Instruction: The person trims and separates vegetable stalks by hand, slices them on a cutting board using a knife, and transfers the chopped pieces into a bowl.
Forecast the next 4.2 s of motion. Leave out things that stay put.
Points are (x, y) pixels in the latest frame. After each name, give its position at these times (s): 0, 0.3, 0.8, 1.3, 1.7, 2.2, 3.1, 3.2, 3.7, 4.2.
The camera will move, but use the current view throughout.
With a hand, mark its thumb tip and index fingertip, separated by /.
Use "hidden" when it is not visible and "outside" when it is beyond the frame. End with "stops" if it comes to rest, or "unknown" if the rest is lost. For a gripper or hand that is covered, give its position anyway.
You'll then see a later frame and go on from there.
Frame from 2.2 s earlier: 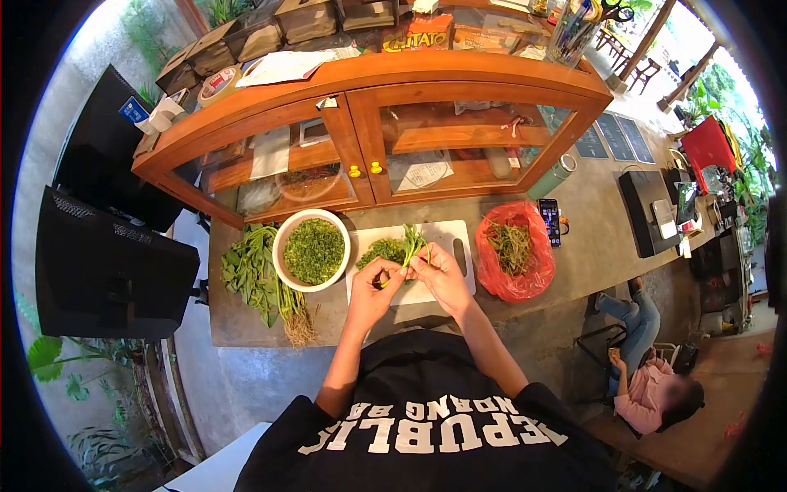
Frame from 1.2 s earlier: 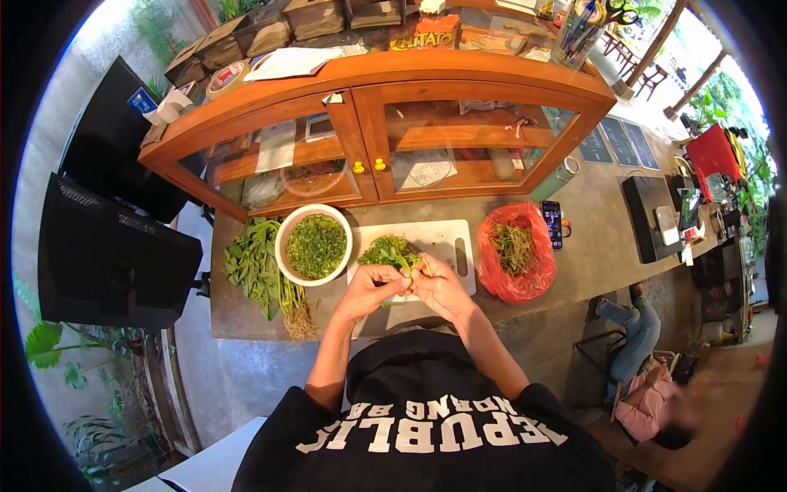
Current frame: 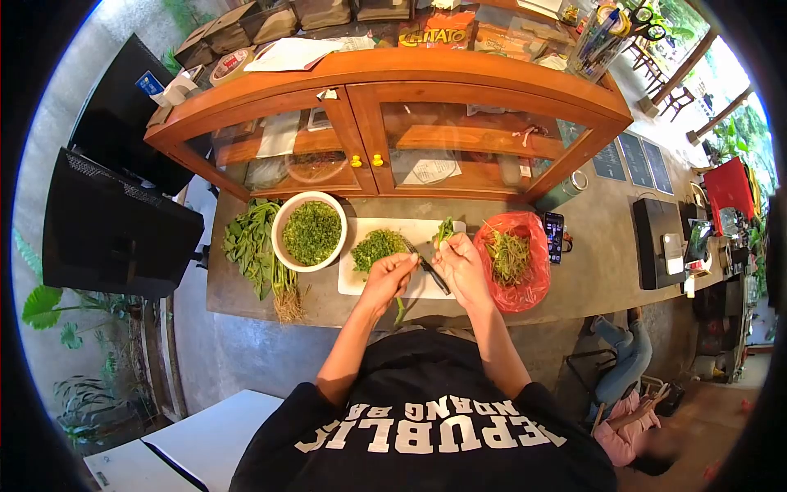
long green vegetable stalk: (401, 299) (416, 271) (421, 252) (419, 256) (420, 258) (421, 250) (367, 261) (368, 269) (351, 298) (352, 298)
left hand: (416, 256)/(419, 266) (426, 216)/(430, 223) (415, 200)/(418, 200) (417, 212)/(420, 212) (414, 215)/(419, 215) (421, 209)/(425, 208) (323, 245)/(327, 247) (332, 255)/(339, 253) (338, 292)/(341, 298) (343, 289)/(343, 300)
right hand: (444, 241)/(446, 243) (444, 218)/(444, 220) (426, 201)/(423, 196) (461, 231)/(468, 230) (469, 226)/(470, 225) (447, 200)/(447, 193) (428, 266)/(424, 264) (426, 270)/(422, 268) (396, 287)/(395, 285) (402, 288)/(398, 285)

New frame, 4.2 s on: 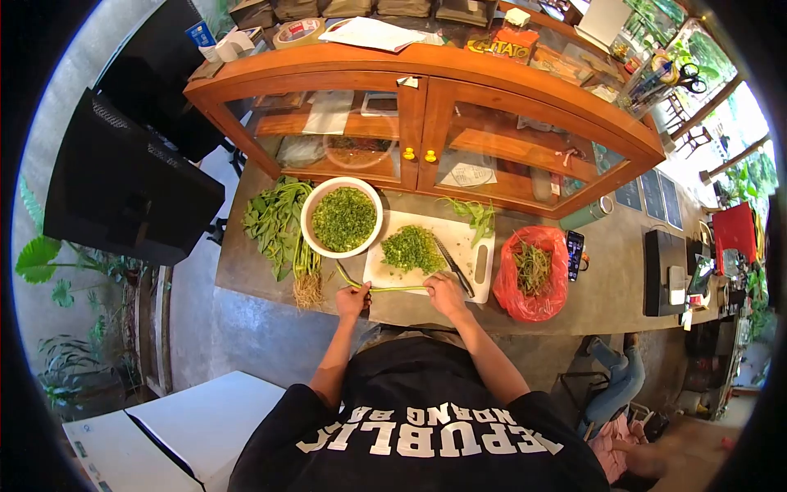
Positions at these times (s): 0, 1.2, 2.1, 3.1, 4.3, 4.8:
black-handled kitchen knife: (455, 267) (448, 250) (432, 273) (430, 281) (350, 221) (356, 226)
left hand: (369, 280)/(367, 292) (434, 241)/(415, 219) (440, 247)/(417, 226) (437, 250)/(411, 231) (345, 222)/(321, 204) (355, 234)/(337, 202)
right hand: (430, 286)/(427, 283) (455, 265)/(454, 250) (428, 274)/(431, 267) (424, 279)/(423, 274) (363, 232)/(357, 220) (357, 230)/(361, 219)

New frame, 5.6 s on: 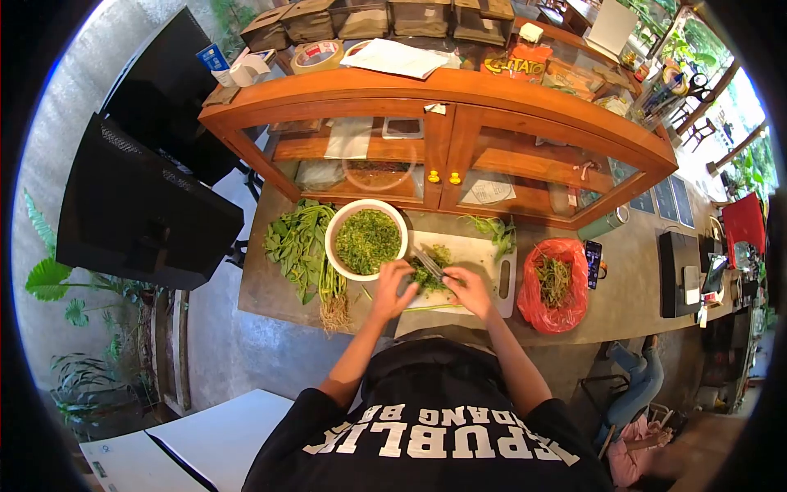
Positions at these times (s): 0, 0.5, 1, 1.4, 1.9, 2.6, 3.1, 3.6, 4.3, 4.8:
black-handled kitchen knife: (438, 273) (482, 297) (452, 299) (446, 304) (451, 304) (453, 305) (451, 302) (399, 261) (390, 252) (396, 248)
left hand: (415, 282)/(410, 263) (440, 279)/(417, 251) (454, 281)/(437, 252) (454, 280)/(438, 254) (457, 281)/(441, 254) (462, 287)/(442, 257) (458, 281)/(437, 251) (397, 237)/(364, 208) (395, 257)/(380, 226) (391, 256)/(375, 228)
right hand: (446, 277)/(444, 269) (487, 304)/(488, 295) (453, 291)/(452, 286) (446, 290)/(448, 288) (449, 293)/(449, 292) (451, 297)/(451, 285) (448, 292)/(447, 281) (391, 248)/(388, 235) (388, 246)/(388, 239) (398, 251)/(396, 237)

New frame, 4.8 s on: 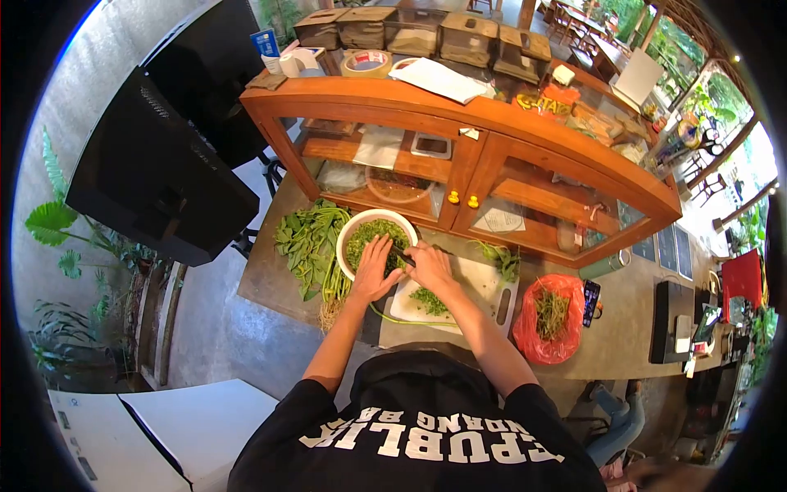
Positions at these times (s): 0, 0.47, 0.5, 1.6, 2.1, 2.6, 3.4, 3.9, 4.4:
black-handled kitchen knife: (407, 260) (452, 292) (455, 296) (462, 303) (480, 298) (454, 308) (456, 301) (457, 303) (430, 285)
pile of chopped greens: (429, 300) (429, 300) (429, 300) (444, 283) (449, 283) (452, 282) (454, 280) (455, 282) (436, 289)
left hand: (402, 266)/(390, 237) (414, 287)/(409, 274) (415, 290)/(412, 280) (428, 298)/(418, 284) (454, 299)/(433, 267) (461, 297)/(447, 269) (471, 293)/(451, 265) (470, 298)/(450, 270) (447, 271)/(420, 238)
right hand: (409, 263)/(408, 249) (459, 298)/(457, 291) (463, 302)/(461, 295) (471, 308)/(469, 301) (482, 306)/(485, 299) (457, 311)/(456, 309) (456, 306)/(454, 308) (455, 309)/(455, 313) (433, 286)/(431, 278)

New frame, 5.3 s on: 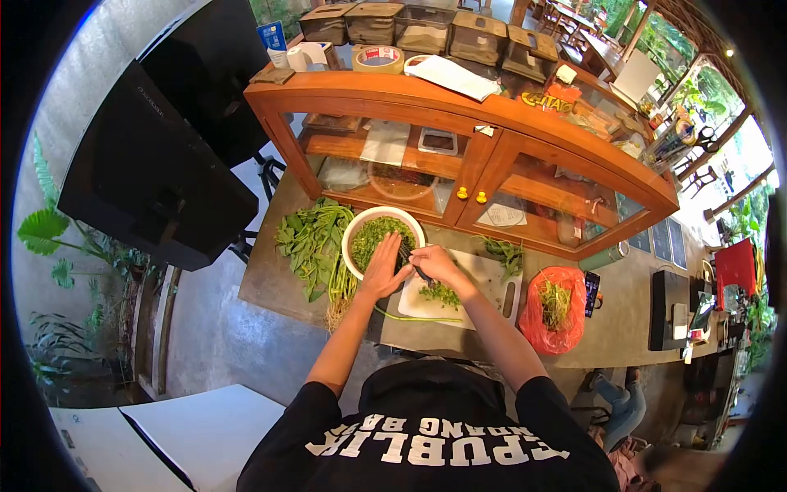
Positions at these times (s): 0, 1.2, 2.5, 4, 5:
black-handled kitchen knife: (412, 258) (452, 281) (467, 295) (476, 303) (453, 314)
pile of chopped greens: (439, 293) (439, 293) (468, 280) (474, 282) (469, 277)
left hand: (412, 264)/(398, 233) (388, 254)/(394, 239) (445, 306)/(432, 277) (469, 297)/(453, 265) (473, 295)/(460, 272)
right hand: (411, 254)/(409, 252) (455, 284)/(454, 279) (481, 299)/(476, 294) (478, 314)/(478, 310) (454, 313)/(453, 315)

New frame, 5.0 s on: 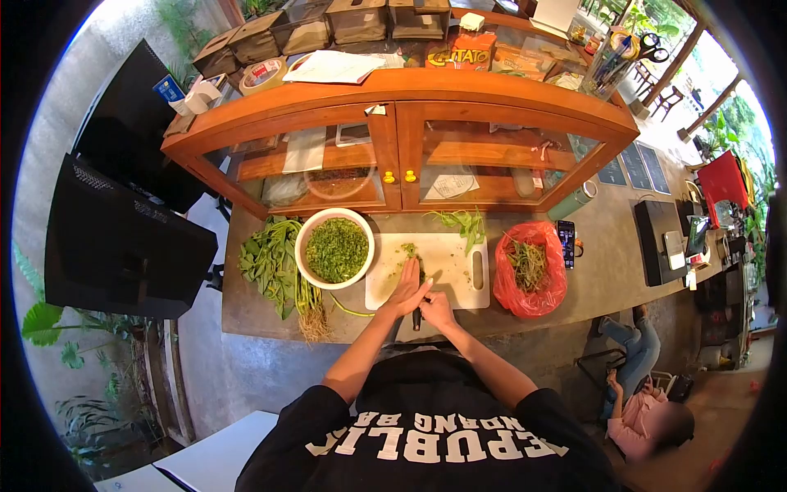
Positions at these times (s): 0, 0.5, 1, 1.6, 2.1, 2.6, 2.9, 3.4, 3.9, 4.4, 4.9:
black-handled kitchen knife: (418, 299) (417, 300) (397, 291) (350, 268) (343, 266) (351, 249) (369, 257) (436, 255) (432, 252) (425, 246) (441, 256)
pile of chopped greens: (412, 263) (411, 263) (393, 269) (393, 269) (393, 269) (393, 269) (393, 269) (393, 269) (414, 269) (414, 272) (413, 278)
left hand: (431, 277)/(415, 255) (434, 278)/(413, 254) (412, 266)/(384, 238) (350, 257)/(324, 240) (339, 252)/(310, 240) (347, 252)/(327, 230) (361, 256)/(346, 233) (384, 261)/(393, 243) (408, 260)/(404, 252) (409, 274)/(394, 253) (397, 284)/(376, 264)
right hand: (419, 298)/(419, 300) (419, 296)/(415, 299) (399, 285)/(395, 285) (355, 266)/(356, 266) (349, 264)/(352, 262) (357, 252)/(357, 244) (375, 254)/(373, 252) (443, 261)/(441, 253) (443, 254)/(435, 250) (437, 249)/(429, 246) (452, 261)/(443, 257)

